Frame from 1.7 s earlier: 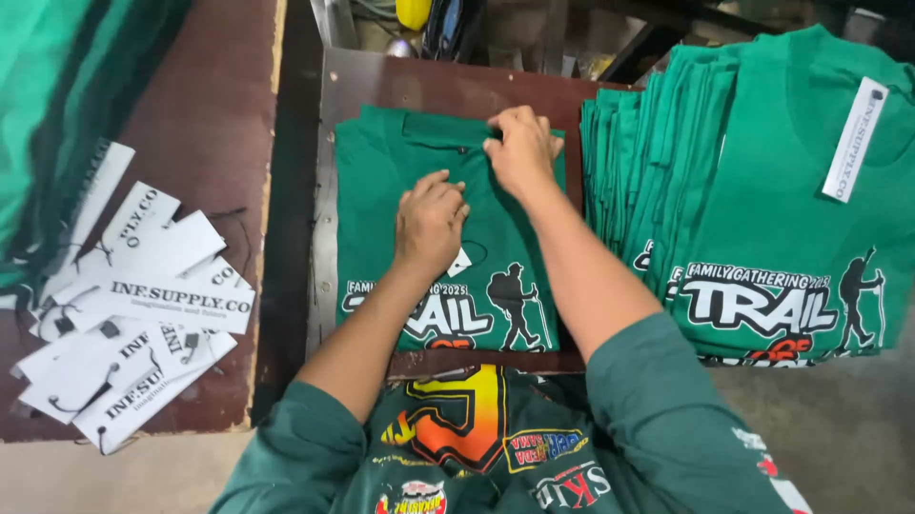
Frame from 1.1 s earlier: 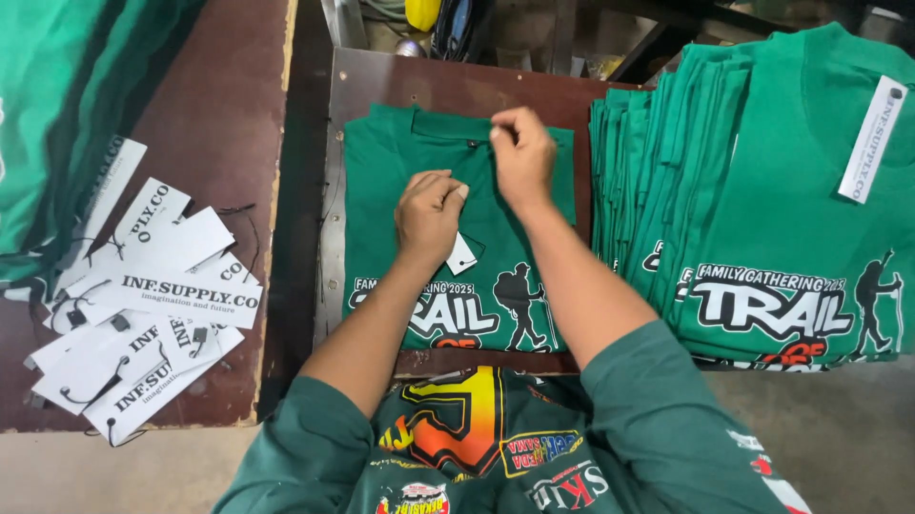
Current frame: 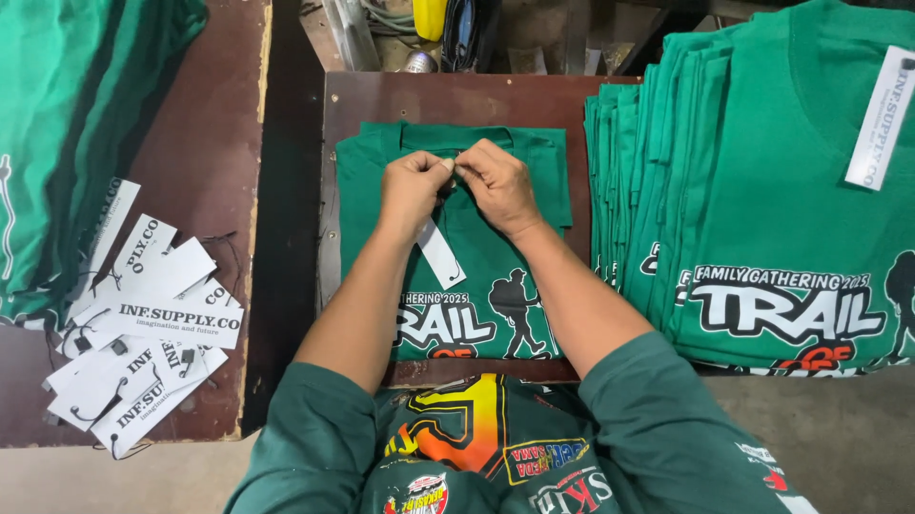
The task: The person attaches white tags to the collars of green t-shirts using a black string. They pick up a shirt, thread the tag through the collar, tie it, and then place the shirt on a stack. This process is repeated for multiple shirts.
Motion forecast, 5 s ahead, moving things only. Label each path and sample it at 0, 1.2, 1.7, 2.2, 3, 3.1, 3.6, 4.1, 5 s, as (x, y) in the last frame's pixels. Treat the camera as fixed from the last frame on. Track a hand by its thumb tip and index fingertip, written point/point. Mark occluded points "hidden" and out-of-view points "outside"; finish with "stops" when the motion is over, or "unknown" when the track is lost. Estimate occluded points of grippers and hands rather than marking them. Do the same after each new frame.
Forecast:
left hand: (449, 165)/(451, 172) (439, 146)/(435, 153) (440, 148)/(439, 156) (451, 155)/(450, 161) (455, 164)/(452, 167) (445, 157)/(445, 159) stops
right hand: (456, 162)/(454, 167) (472, 164)/(463, 157) (467, 159)/(463, 143) (459, 153)/(463, 155) (460, 155)/(467, 165) (462, 154)/(468, 156) (464, 163)/(471, 153) (468, 155)/(477, 158) (464, 153)/(470, 151)

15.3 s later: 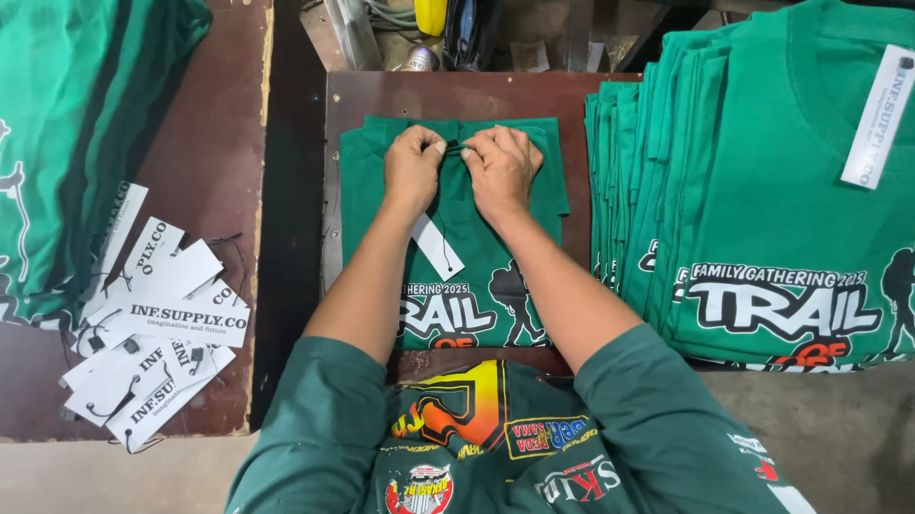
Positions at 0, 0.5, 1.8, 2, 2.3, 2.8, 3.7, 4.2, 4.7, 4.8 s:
white tag with black string: (435, 246) (433, 247) (431, 248) (430, 248) (431, 249) (432, 249) (449, 196) (430, 177) (438, 179) (438, 179)
left hand: (440, 146)/(440, 149) (443, 151)/(440, 151) (448, 146)/(444, 150) (450, 149)/(446, 153) (452, 150)/(447, 154) (456, 150)/(449, 153) (438, 146)/(446, 139) (440, 111)/(434, 105) (462, 110)/(453, 94) (467, 101)/(448, 83)
right hand: (464, 151)/(467, 149) (463, 152)/(466, 151) (465, 155)/(468, 143) (461, 151)/(466, 145) (468, 150)/(472, 154) (467, 150)/(472, 155) (594, 171)/(581, 172) (573, 232)/(563, 232) stops

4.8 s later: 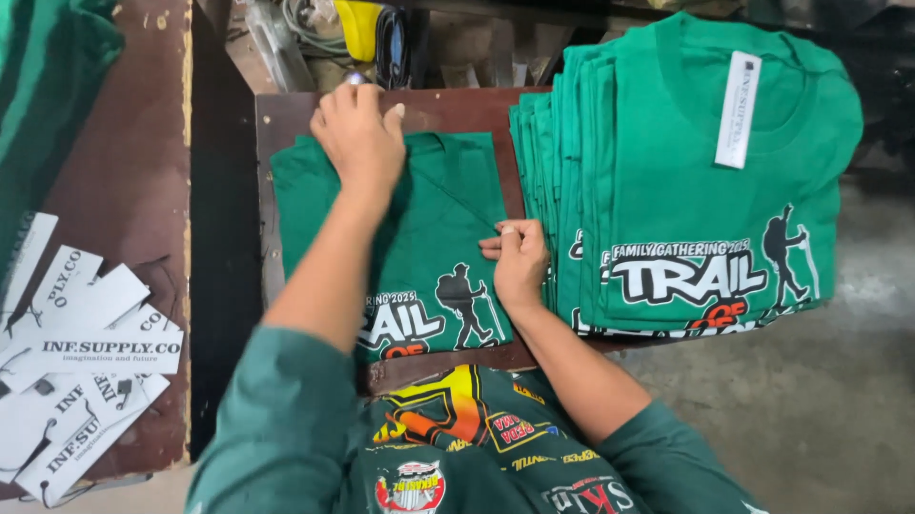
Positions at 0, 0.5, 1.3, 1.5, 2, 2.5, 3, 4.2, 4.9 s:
folded green printed t-shirt: (396, 246) (396, 246) (393, 249) (390, 249) (394, 246) (393, 249) (399, 233) (728, 173) (711, 185)
white tag with black string: (377, 192) (374, 189) (371, 191) (371, 191) (371, 191) (374, 191) (377, 186) (749, 11) (750, 34)
left hand: (397, 114)/(377, 98) (468, 340)/(444, 289) (426, 321)/(431, 304) (446, 331)/(442, 317) (445, 333)/(443, 317) (393, 350)/(407, 319) (367, 333)/(395, 309) (703, 298)/(708, 281) (767, 61)/outside
right hand: (511, 229)/(502, 227) (514, 253)/(521, 231) (507, 228)/(513, 206) (473, 187)/(521, 177) (471, 206)/(479, 192) (479, 208)/(469, 166) (477, 159)/(449, 124) (840, 128)/(861, 85) (834, 153)/(842, 109)

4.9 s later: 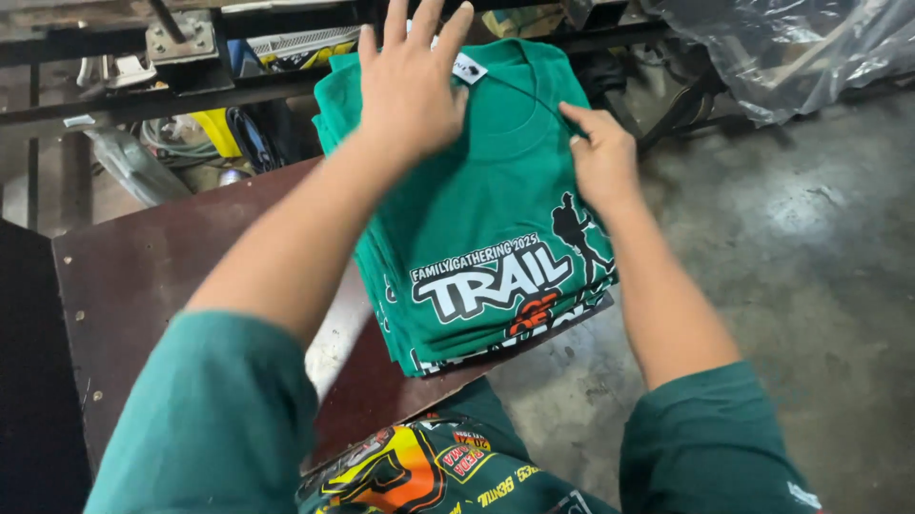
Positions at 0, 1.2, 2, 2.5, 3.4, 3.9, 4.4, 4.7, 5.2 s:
folded green printed t-shirt: (479, 200) (369, 232) stops
white tag with black string: (460, 66) (359, 144) hidden hidden hidden hidden hidden (340, 158) (340, 158)
stack of folded green t-shirts: outside outside outside outside outside outside outside outside (233, 306)
left hand: (461, 88)/(467, 7) (210, 218)/(129, 191) outside outside outside outside outside outside (78, 399)/(124, 379)
right hand: (577, 140)/(563, 104) (368, 158)/(344, 130) outside outside outside outside outside (54, 236)/(37, 209) (323, 297)/(336, 246)

